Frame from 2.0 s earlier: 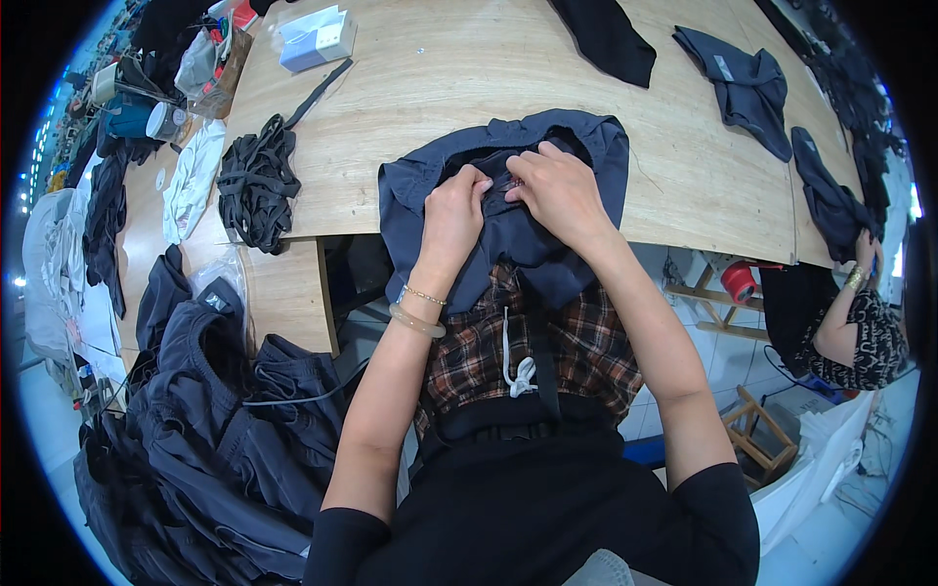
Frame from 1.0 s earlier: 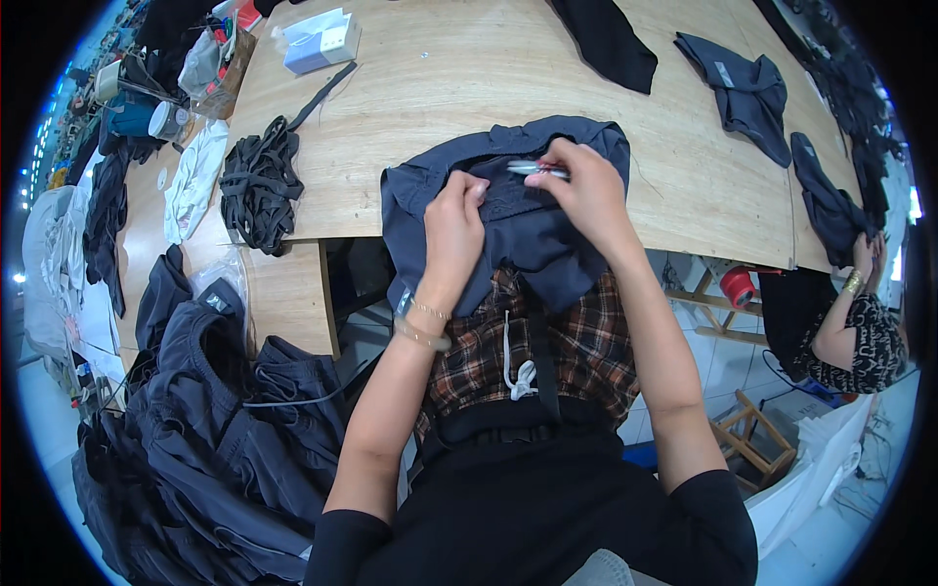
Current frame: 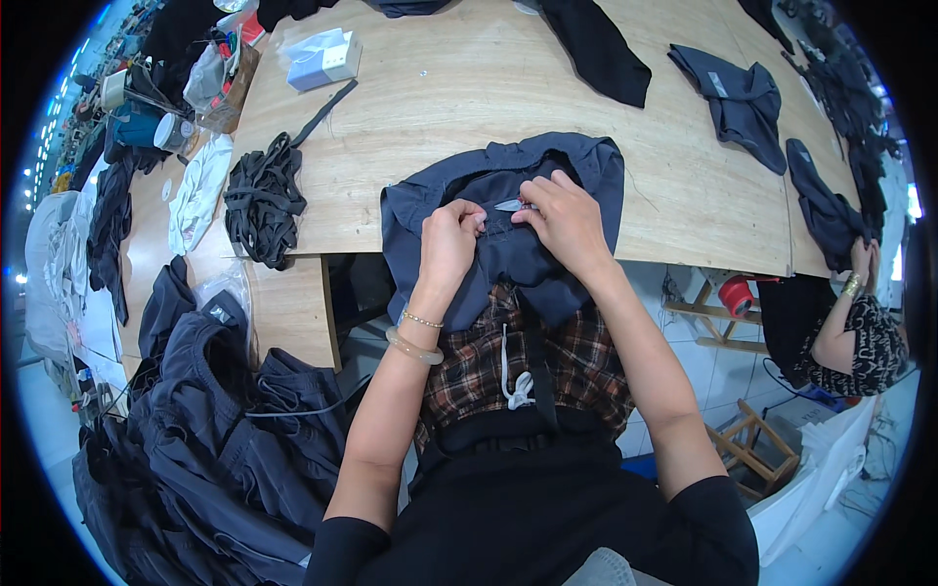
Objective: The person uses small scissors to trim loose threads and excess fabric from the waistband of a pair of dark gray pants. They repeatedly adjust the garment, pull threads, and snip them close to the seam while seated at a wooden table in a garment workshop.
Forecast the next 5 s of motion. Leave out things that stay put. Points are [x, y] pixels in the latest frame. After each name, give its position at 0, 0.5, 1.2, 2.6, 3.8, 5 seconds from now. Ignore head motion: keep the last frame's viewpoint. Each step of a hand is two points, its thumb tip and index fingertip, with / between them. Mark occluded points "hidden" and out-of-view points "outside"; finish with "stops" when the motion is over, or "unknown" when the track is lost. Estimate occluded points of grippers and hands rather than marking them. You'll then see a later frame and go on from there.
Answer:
small red thread snips: [520, 207] [518, 200] [518, 210] [536, 188] [523, 206] [541, 206]
right hand: [518, 216]/[529, 201] [516, 209]/[530, 198] [516, 218]/[527, 203] [527, 194]/[538, 192] [521, 216]/[528, 200] [534, 214]/[546, 201]

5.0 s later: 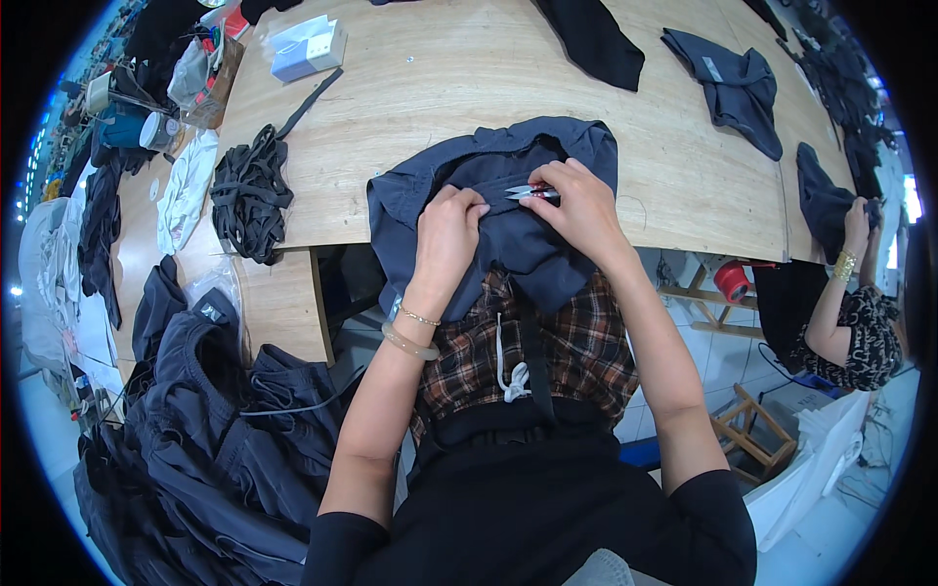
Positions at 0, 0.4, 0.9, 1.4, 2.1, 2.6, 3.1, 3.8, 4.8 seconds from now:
small red thread snips: [533, 192] [508, 194] [507, 196] [510, 193] [520, 197] [548, 150] [574, 160] [630, 146] [615, 155]
left hand: [482, 207]/[475, 201] [474, 198]/[471, 199] [473, 195]/[469, 197] [475, 202]/[475, 206] [468, 204]/[469, 200] [470, 291]/[457, 307] [397, 203]/[380, 197] [338, 190]/[362, 186] [364, 178]/[362, 170]
right hand: [526, 200]/[538, 186] [510, 201]/[516, 187] [510, 204]/[514, 190] [511, 201]/[519, 185] [514, 205]/[526, 191] [543, 164]/[558, 156] [574, 159]/[585, 152] [611, 140]/[600, 140] [600, 144]/[591, 142]

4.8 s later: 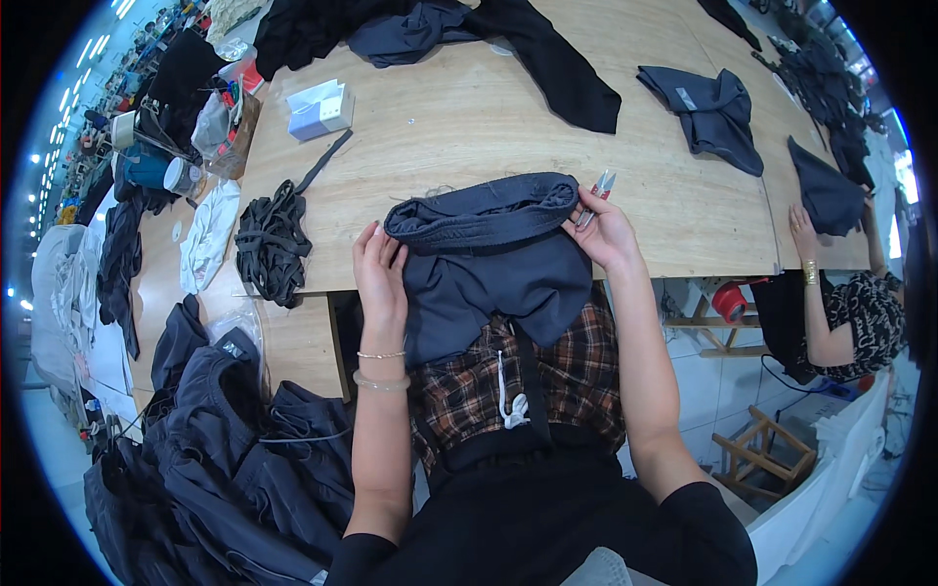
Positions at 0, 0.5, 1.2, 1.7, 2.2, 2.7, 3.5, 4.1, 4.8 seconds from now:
dark gray pants: [491, 261] [493, 257] [470, 268] [464, 292] [500, 180] [495, 201] [507, 200] [502, 200] [505, 211]
small red thread snips: [598, 196] [599, 201] [540, 297] [528, 266] [611, 266] [561, 262] [633, 214] [624, 196] [617, 228]
left hand: [375, 231]/[374, 223] [467, 256]/[477, 260] [478, 279]/[477, 261] [469, 256]/[467, 226] [520, 248]/[515, 230] [523, 289]/[521, 278] [494, 284]/[508, 257] [534, 271]/[535, 245] [518, 288]/[525, 271]
right hand: [583, 188]/[575, 186] [585, 190]/[578, 189] [527, 287]/[504, 280] [499, 279]/[487, 256] [593, 261]/[577, 243] [529, 259]/[537, 252] [606, 215]/[612, 219] [597, 199]/[595, 188] [577, 226]/[580, 232]

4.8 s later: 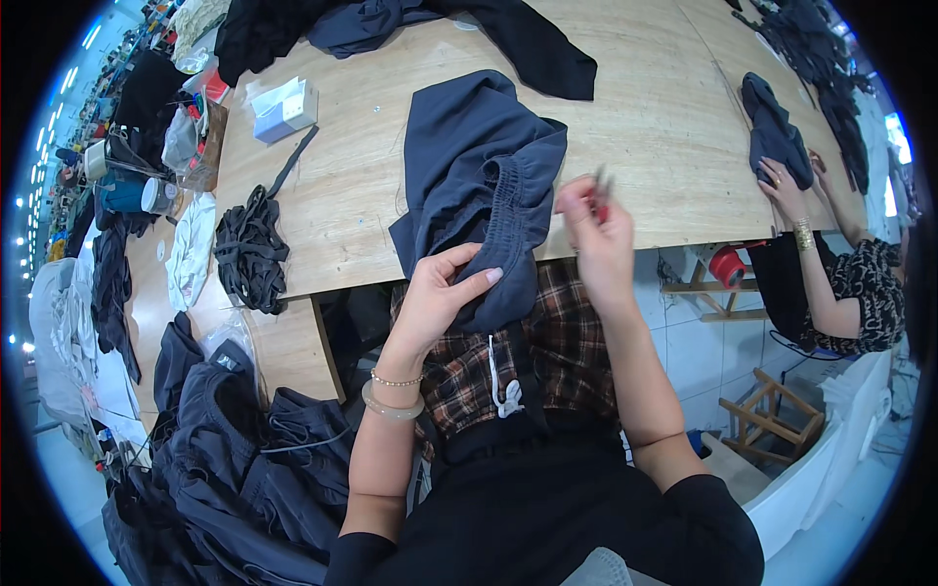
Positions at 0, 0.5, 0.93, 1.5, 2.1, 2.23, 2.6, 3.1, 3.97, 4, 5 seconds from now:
dark gray pants: [478, 193] [475, 190] [473, 194] [475, 195] [471, 188] [472, 188] [481, 170] [465, 188] [474, 189] [476, 190] [468, 188]
small red thread snips: [601, 201] [539, 237] [505, 253] [557, 238] [521, 185] [526, 183] [491, 239] [516, 219] [538, 204] [534, 208] [483, 212]
left hand: [499, 273]/[505, 254] [490, 265]/[496, 245] [490, 264]/[494, 247] [492, 260]/[497, 244] [476, 249]/[477, 239] [476, 251]/[476, 238] [467, 239]/[475, 232] [482, 244]/[473, 229] [444, 223]/[441, 226] [447, 223]/[445, 226] [439, 214]/[446, 223]
right hand: [556, 203]/[561, 208] [509, 228]/[513, 220] [488, 243]/[498, 236] [513, 253]/[523, 210] [494, 198]/[498, 218] [501, 196]/[502, 215] [487, 242]/[479, 217] [500, 237]/[510, 239] [539, 214]/[546, 198] [533, 217]/[540, 200] [488, 215]/[488, 199]

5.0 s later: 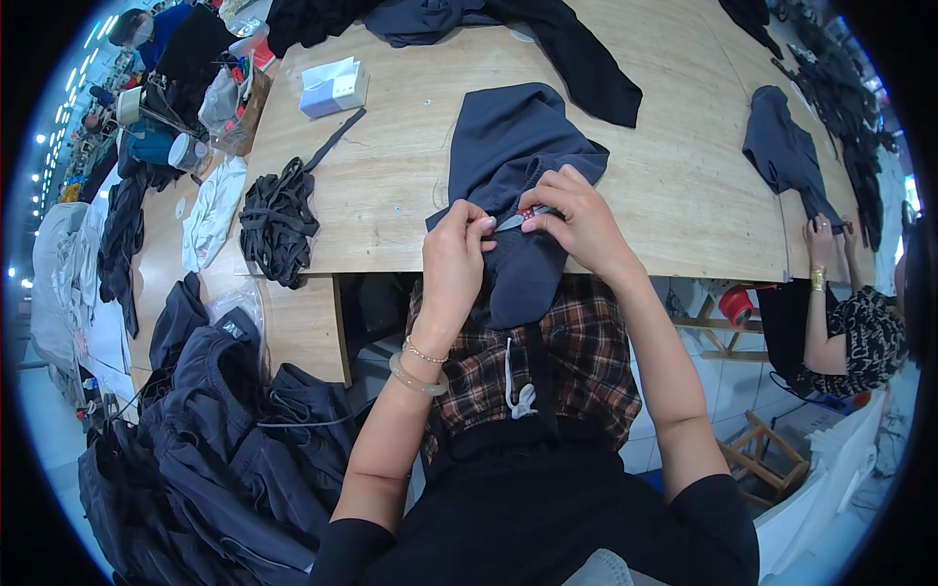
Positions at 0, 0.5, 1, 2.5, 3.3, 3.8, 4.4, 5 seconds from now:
small red thread snips: [525, 218] [611, 245] [623, 215] [578, 251] [571, 250] [543, 255] [560, 223] [549, 246]
left hand: [481, 214]/[486, 224] [544, 272]/[537, 233] [522, 267]/[523, 216] [529, 265]/[526, 217] [527, 260]/[513, 233] [521, 263]/[514, 240] [513, 251]/[511, 246] [508, 243]/[504, 244]
right hand: [529, 222]/[531, 206] [579, 241]/[577, 238] [591, 220]/[590, 230] [570, 252]/[590, 244] [567, 247]/[574, 241] [541, 257]/[548, 249] [546, 231]/[559, 227] [545, 260]/[560, 240]

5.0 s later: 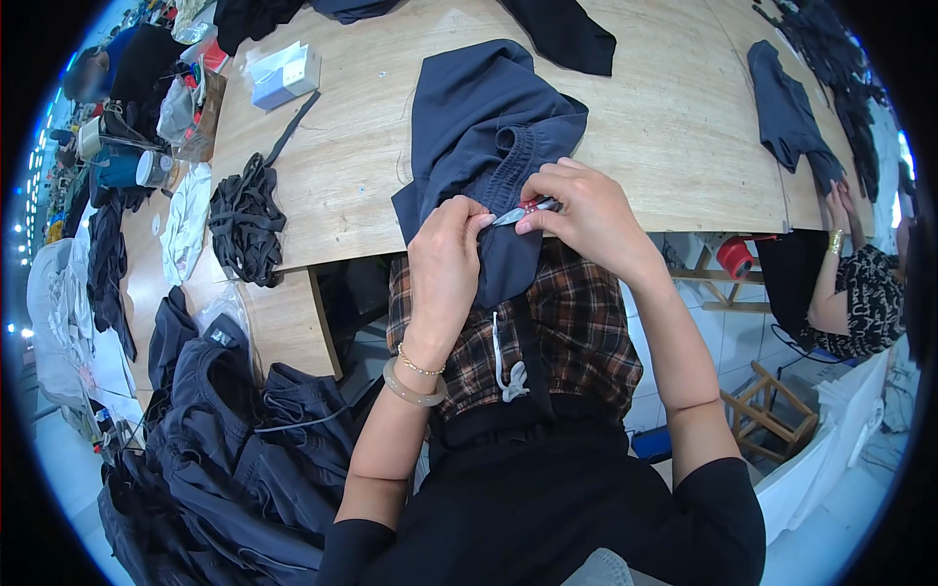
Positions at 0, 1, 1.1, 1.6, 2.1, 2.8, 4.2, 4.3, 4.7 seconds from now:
dark gray pants: [487, 164] [492, 166] [493, 165] [492, 163] [492, 165] [495, 199] [503, 172] stops
small red thread snips: [525, 211] [612, 156] [592, 178] [556, 193] [676, 164] [591, 153] [562, 129] stops
left hand: [479, 213]/[476, 213] [470, 195]/[465, 198] [511, 212]/[492, 183] [515, 212]/[495, 170] [480, 183]/[495, 172] [398, 210]/[421, 175] [512, 186]/[495, 165] [509, 180]/[491, 166] [490, 178]/[478, 170]
right hand: [522, 226]/[536, 203] [578, 164]/[584, 165] [563, 176]/[567, 179] [527, 185]/[532, 178] [649, 156]/[643, 159] [576, 182]/[576, 178] [533, 124]/[514, 119] stops

